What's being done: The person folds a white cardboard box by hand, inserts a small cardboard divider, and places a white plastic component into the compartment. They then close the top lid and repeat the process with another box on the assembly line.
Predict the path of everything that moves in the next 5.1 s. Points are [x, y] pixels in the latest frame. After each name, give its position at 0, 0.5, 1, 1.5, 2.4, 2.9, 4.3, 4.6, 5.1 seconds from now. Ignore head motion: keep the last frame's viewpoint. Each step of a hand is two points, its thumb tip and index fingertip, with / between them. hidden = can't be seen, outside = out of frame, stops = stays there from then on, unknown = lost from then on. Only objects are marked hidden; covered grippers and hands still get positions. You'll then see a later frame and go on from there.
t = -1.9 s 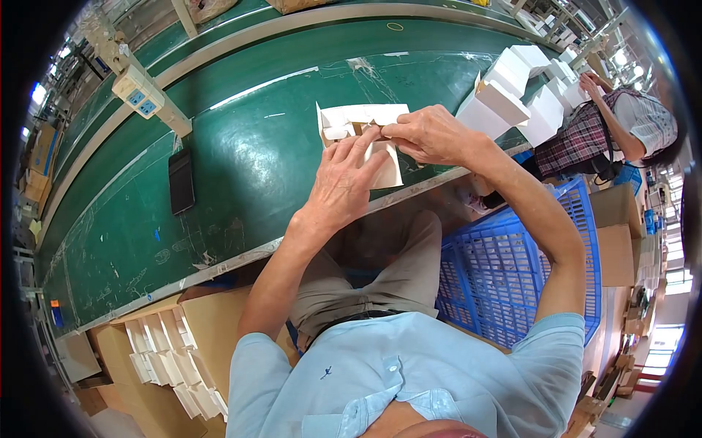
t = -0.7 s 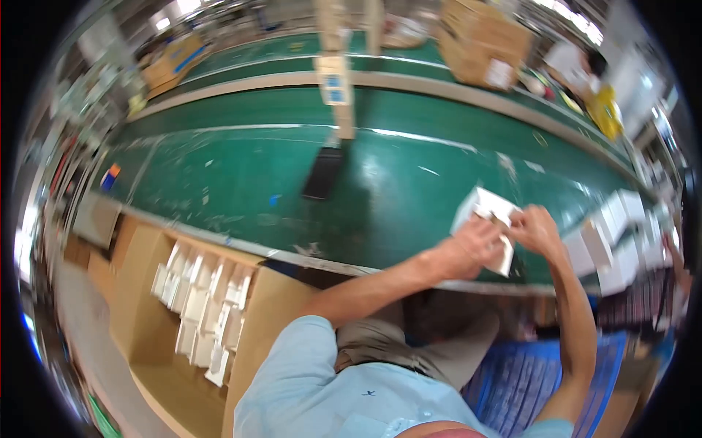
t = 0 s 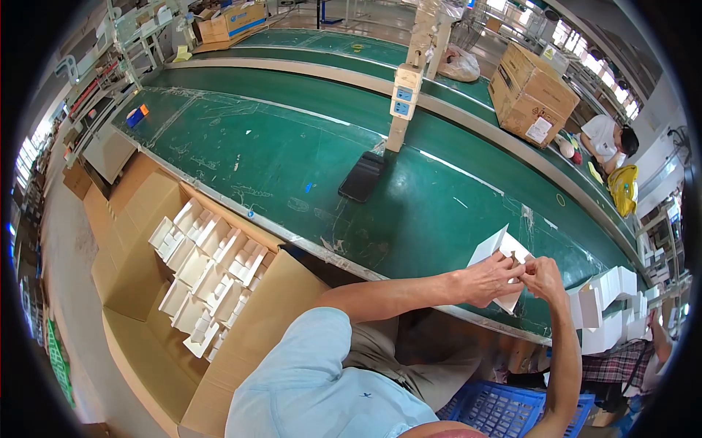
white cardboard box with dividers: [502, 266] [505, 269] [512, 270] [523, 277] [513, 285] [509, 289] stops
white candle light bulb: hidden [519, 272] [577, 290] outside hidden hidden hidden hidden hidden
left hand: [495, 293]/[517, 282] [491, 292]/[519, 285] [491, 292]/[519, 286] [514, 268]/[531, 242] [496, 289]/[504, 231] [489, 286]/[503, 244] stops
right hand: [522, 273]/[522, 276] [523, 278]/[522, 276] [586, 296]/[589, 289] outside [522, 251]/[522, 249] [518, 262]/[519, 263] [518, 260]/[518, 261] [517, 261]/[518, 261] [511, 267]/[514, 261]

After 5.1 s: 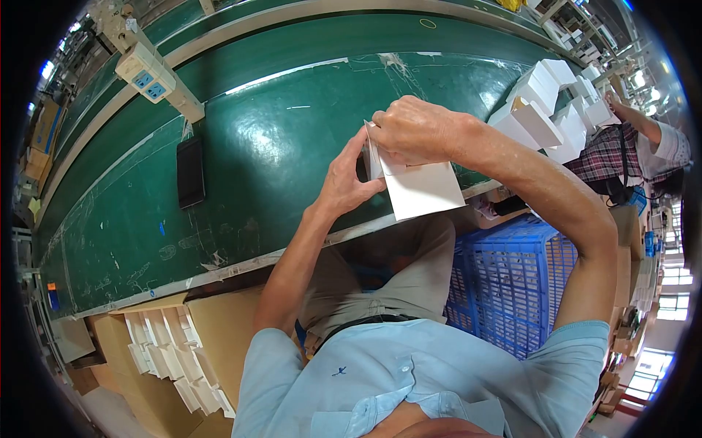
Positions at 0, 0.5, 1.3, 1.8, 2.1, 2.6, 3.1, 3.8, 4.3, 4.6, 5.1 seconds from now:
right hand: [394, 145]/[394, 135] [403, 138]/[394, 132] [396, 138]/[393, 134] [398, 142]/[393, 133] [393, 132]/[379, 125] [387, 141]/[384, 129] [396, 137]/[392, 133] [386, 141]/[386, 133] [390, 145]/[377, 141] [388, 152]/[373, 146] [394, 132]/[389, 120]

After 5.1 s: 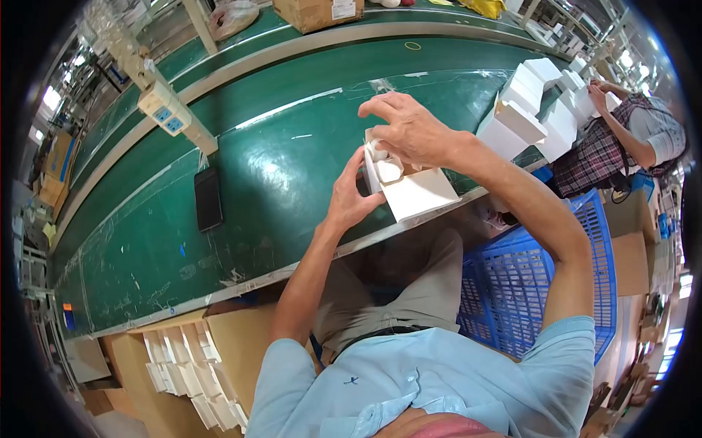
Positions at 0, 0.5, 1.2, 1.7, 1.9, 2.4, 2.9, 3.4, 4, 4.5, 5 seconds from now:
white cardboard box with dividers: [406, 177] [409, 176] [422, 173] [412, 173] [414, 172] [410, 180] [409, 180] [409, 179] [409, 177] [409, 181] [411, 184]
left hand: [388, 193]/[365, 144] [391, 193]/[366, 144] [387, 142]/[397, 119] [387, 147]/[387, 144] [379, 150]/[389, 150] [368, 160]/[388, 157] [371, 159]/[393, 156] [369, 163]/[394, 159] [374, 159]/[394, 154] [374, 165]/[396, 163] [375, 170]/[390, 164]
right hand: [382, 147]/[377, 137] [435, 126]/[435, 114] [562, 309]/[563, 307] [558, 230]/[559, 222] [469, 151]/[464, 144] [413, 153]/[408, 151] [414, 157]/[407, 155] [413, 149]/[405, 145] [420, 176]/[414, 168] [403, 150]/[402, 147] [407, 153]/[403, 148]

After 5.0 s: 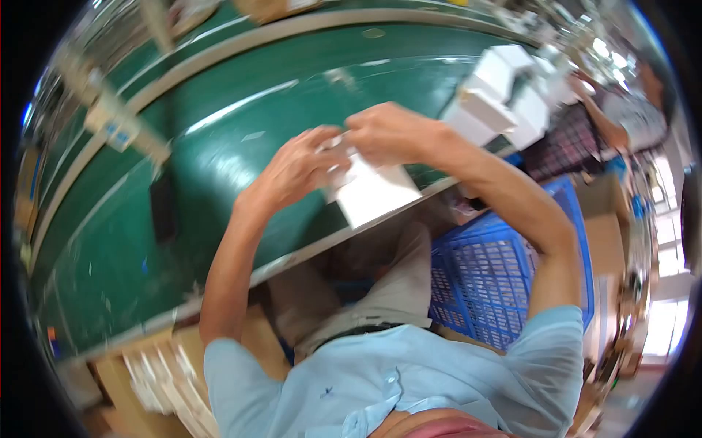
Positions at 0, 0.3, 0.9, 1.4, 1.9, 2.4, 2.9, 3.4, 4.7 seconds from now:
left hand: [327, 171]/[344, 163] [335, 164]/[351, 160] [332, 170]/[351, 158] [331, 169]/[352, 161] [333, 170]/[354, 161] [329, 163]/[353, 159] [330, 155]/[347, 145] [333, 157]/[345, 146] [347, 156]/[349, 143]
right hand: [363, 149]/[358, 144] [365, 154]/[363, 151] [363, 146]/[356, 146] [363, 145]/[362, 140] [365, 148]/[363, 143] [358, 145]/[355, 139] [360, 142]/[359, 137] [362, 141]/[355, 129] [364, 138]/[362, 132]

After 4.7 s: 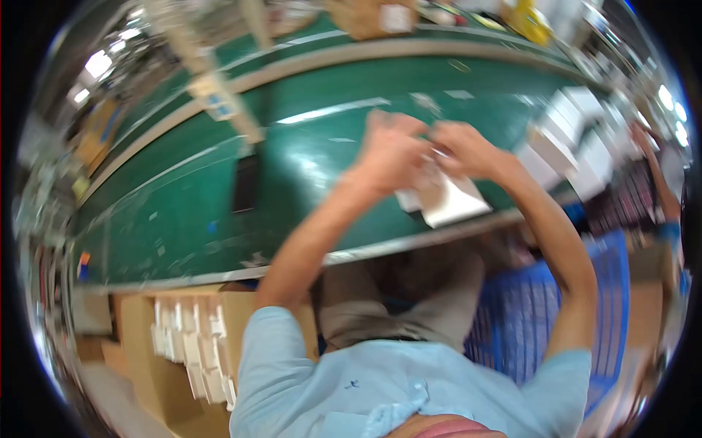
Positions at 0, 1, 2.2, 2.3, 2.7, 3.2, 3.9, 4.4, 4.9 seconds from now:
left hand: [423, 170]/[427, 159] [420, 165]/[417, 158] [419, 156]/[420, 153] [418, 157]/[419, 155] [419, 150]/[422, 146] [411, 158]/[422, 158] [429, 165]/[432, 149] [414, 157]/[431, 150] [416, 154]/[423, 144]
right hand: [440, 158]/[439, 153] [440, 155]/[439, 152] [446, 155]/[446, 155] [444, 155]/[445, 155] [441, 152]/[441, 142] [435, 155]/[435, 151] [436, 157]/[429, 151] [437, 157]/[430, 153] [431, 160]/[424, 150]

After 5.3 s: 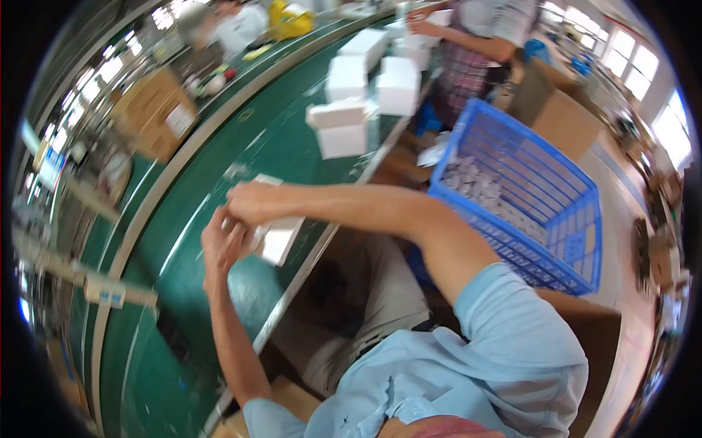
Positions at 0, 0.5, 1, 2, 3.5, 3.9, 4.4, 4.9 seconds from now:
white cardboard box with dividers: [270, 228] [268, 224] [266, 224] [272, 245] [277, 241] [283, 244] [283, 245] [277, 243]
white candle light bulb: hidden [251, 182] [519, 175] hidden hidden hidden hidden hidden
left hand: [241, 222]/[235, 212] [238, 229]/[232, 219] [242, 217]/[234, 202] [266, 241]/[268, 222] stops
right hand: [247, 221]/[241, 217] [257, 167]/[257, 159] [524, 166]/[526, 166] [267, 210]/[267, 211] [242, 205]/[242, 207] [257, 212]/[256, 210] [261, 216]/[256, 210] [244, 206]/[248, 204]

